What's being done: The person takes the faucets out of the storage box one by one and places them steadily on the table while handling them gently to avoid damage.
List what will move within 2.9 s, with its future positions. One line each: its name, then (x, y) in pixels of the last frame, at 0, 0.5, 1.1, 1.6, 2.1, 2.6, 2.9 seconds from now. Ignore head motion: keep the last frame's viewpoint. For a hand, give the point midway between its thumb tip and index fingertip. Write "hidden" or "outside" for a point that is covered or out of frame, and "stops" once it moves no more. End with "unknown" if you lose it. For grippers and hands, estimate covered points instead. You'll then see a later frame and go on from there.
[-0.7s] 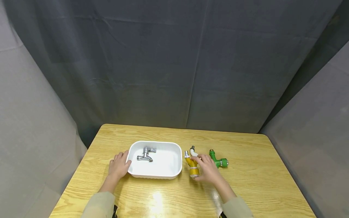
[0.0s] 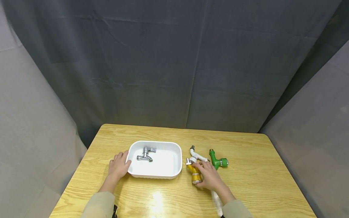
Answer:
right hand: (198, 173) (198, 174) (197, 175) (197, 174) (197, 173) (190, 161) (184, 155)

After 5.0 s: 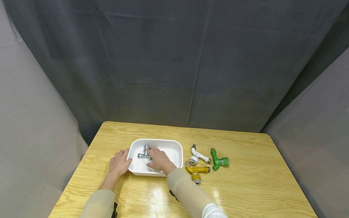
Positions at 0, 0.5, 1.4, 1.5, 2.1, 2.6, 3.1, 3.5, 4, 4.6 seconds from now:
chrome faucet: (146, 153) (146, 153) (146, 152) (146, 152) (149, 155) (148, 155) (148, 155) (149, 155) (150, 156) (152, 158)
right hand: (152, 155) (151, 158) (154, 161) (155, 161) (159, 160) (156, 157) (153, 157) (154, 159) (155, 159) (158, 160)

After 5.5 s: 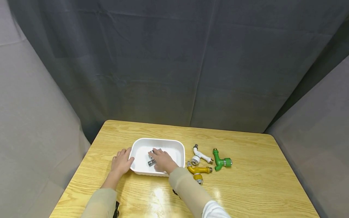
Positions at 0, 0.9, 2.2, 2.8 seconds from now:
chrome faucet: (153, 159) (154, 163) (161, 158) (173, 154)
right hand: (158, 158) (160, 162) (166, 158) (177, 152)

